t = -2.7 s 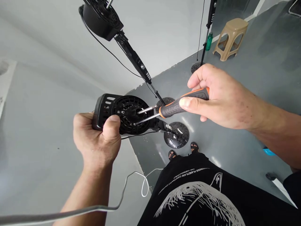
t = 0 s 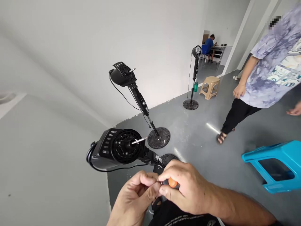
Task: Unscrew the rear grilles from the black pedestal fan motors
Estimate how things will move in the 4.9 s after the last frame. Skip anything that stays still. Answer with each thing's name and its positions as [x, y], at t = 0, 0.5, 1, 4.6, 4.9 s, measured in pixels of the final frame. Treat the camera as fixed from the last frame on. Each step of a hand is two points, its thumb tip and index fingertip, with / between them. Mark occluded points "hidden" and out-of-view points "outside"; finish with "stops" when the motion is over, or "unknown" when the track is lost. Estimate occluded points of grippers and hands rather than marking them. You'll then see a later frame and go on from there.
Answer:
orange and gray screwdriver: [173, 182] [153, 189] [163, 169] [167, 125] [165, 124]
black pedestal fan with black motor grille: [123, 148] [123, 148] [123, 148] hidden [106, 163]
small silver screw: [160, 183] [142, 184] [120, 186] [140, 128] [138, 128]
right hand: [159, 189]/[158, 184] [144, 188]/[143, 195] [166, 151]/[184, 162] [167, 124]/[171, 118] [166, 129]/[168, 120]

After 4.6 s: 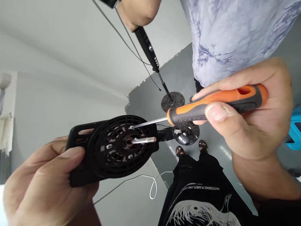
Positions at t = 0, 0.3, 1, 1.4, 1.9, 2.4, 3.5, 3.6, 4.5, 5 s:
orange and gray screwdriver: [202, 109] [201, 111] [191, 115] [197, 108] [189, 105] [193, 110] [184, 88] [187, 95] [189, 99] [190, 100]
black pedestal fan with black motor grille: hidden [121, 145] [126, 140] [127, 139] [125, 141] [127, 138] stops
small silver screw: [132, 127] [122, 133] [110, 144] [115, 141] [117, 142] [109, 153] [117, 139] [119, 137] [121, 136] [121, 135]

